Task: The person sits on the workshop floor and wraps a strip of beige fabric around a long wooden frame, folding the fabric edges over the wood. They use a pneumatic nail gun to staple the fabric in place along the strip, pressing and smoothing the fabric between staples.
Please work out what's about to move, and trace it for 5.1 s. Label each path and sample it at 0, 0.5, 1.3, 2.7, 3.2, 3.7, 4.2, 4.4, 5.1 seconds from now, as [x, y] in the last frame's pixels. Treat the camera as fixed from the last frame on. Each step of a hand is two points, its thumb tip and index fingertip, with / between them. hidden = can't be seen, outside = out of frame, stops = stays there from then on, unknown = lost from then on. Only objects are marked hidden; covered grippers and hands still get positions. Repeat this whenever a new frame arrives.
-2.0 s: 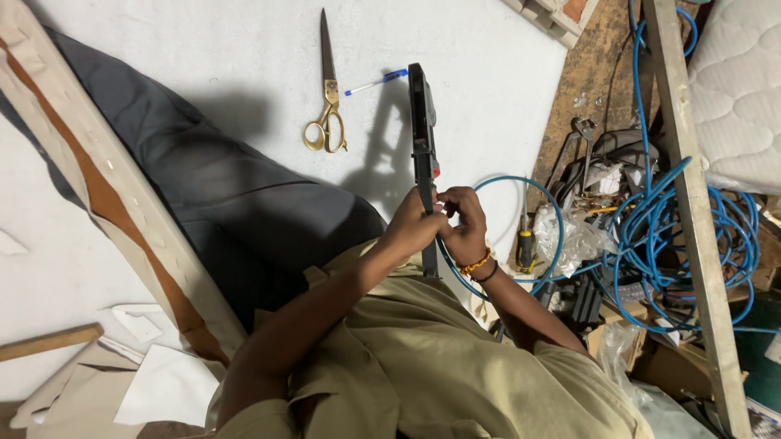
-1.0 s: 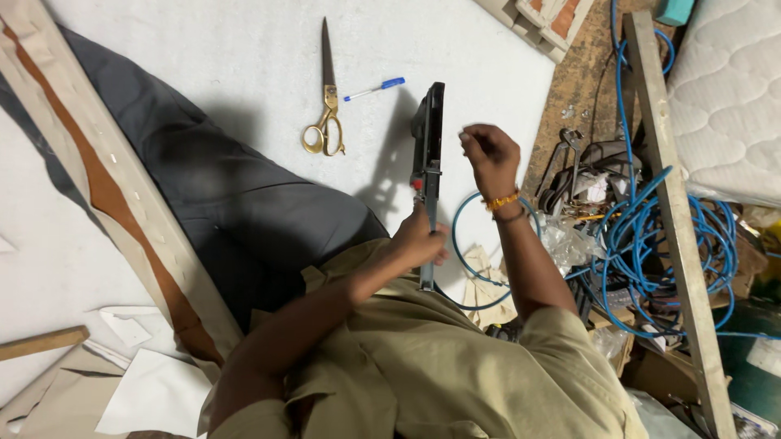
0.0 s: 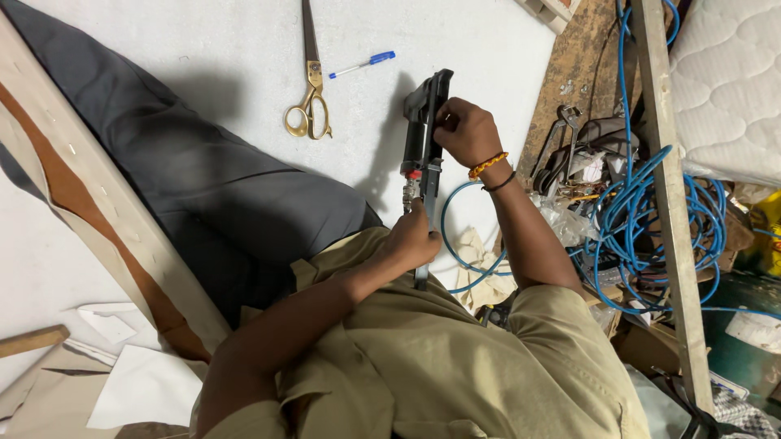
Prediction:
pneumatic staple gun: [423, 137] [427, 131] [397, 111] outside outside [366, 7] stops
long wooden strip wrapped in beige fabric: [76, 195] [76, 195] [76, 195] [104, 207] [89, 209] [125, 192] [113, 205] [117, 209] [106, 215]
left hand: [432, 232]/[421, 215] [443, 218]/[425, 193] [365, 216]/[375, 221] [136, 198]/[130, 182] [201, 187]/[130, 159] [216, 187]/[131, 151] [212, 184]/[110, 122] [210, 191]/[111, 118] [197, 182]/[91, 110]
right hand: [440, 131]/[441, 122] [444, 133]/[442, 135] [417, 95]/[385, 109] outside outside [159, 64]/[173, 100] [146, 73]/[149, 96] [151, 68]/[161, 98] [135, 85]/[148, 106]

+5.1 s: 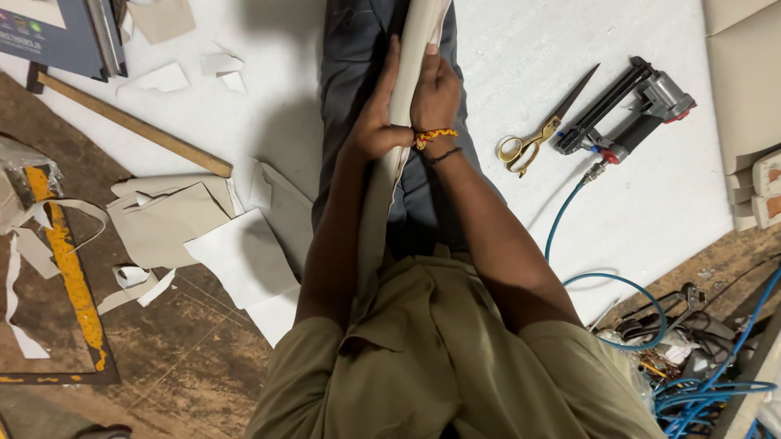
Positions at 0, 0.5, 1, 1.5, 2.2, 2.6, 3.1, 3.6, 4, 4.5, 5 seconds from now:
pneumatic staple gun: [626, 110] [626, 110] [626, 110] [626, 110] [626, 110] [625, 106] [679, 77] [495, 67] [480, 70] [493, 77] [473, 90]
left hand: [407, 137]/[396, 43] [413, 141]/[391, 48] [423, 135]/[422, 44] [415, 134]/[412, 35] [409, 141]/[403, 53] [416, 134]/[414, 50] [422, 131]/[420, 49] [423, 133]/[422, 53] [425, 132]/[421, 61] [423, 130]/[422, 60] [423, 129]/[417, 84]
right hand: [433, 47]/[414, 62] [438, 45]/[424, 69] [440, 53]/[430, 67] [435, 50]/[421, 67] [500, 73]/[503, 61] [629, 116]/[620, 136] [647, 118]/[683, 103] [507, 96]/[517, 92] [498, 100]/[504, 91] [504, 107]/[507, 99] [493, 114]/[492, 102]

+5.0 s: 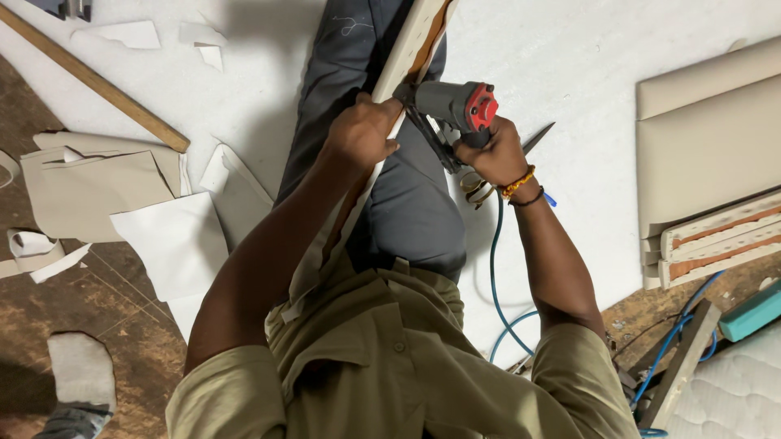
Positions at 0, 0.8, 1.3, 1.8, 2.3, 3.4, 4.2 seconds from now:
pneumatic staple gun: [449, 116] [555, 229] stops
left hand: [395, 147]/[396, 104] [378, 184]/[364, 113] [389, 184]/[380, 105] [380, 173]/[376, 91] [377, 179]/[384, 97] [373, 157]/[389, 94] [380, 167]/[392, 100]
right hand: [461, 146]/[462, 135] [538, 231]/[554, 228] [433, 96]/[411, 100] [422, 89]/[396, 110] [424, 95]/[401, 106] [407, 95]/[389, 109] [544, 199]/[557, 208]

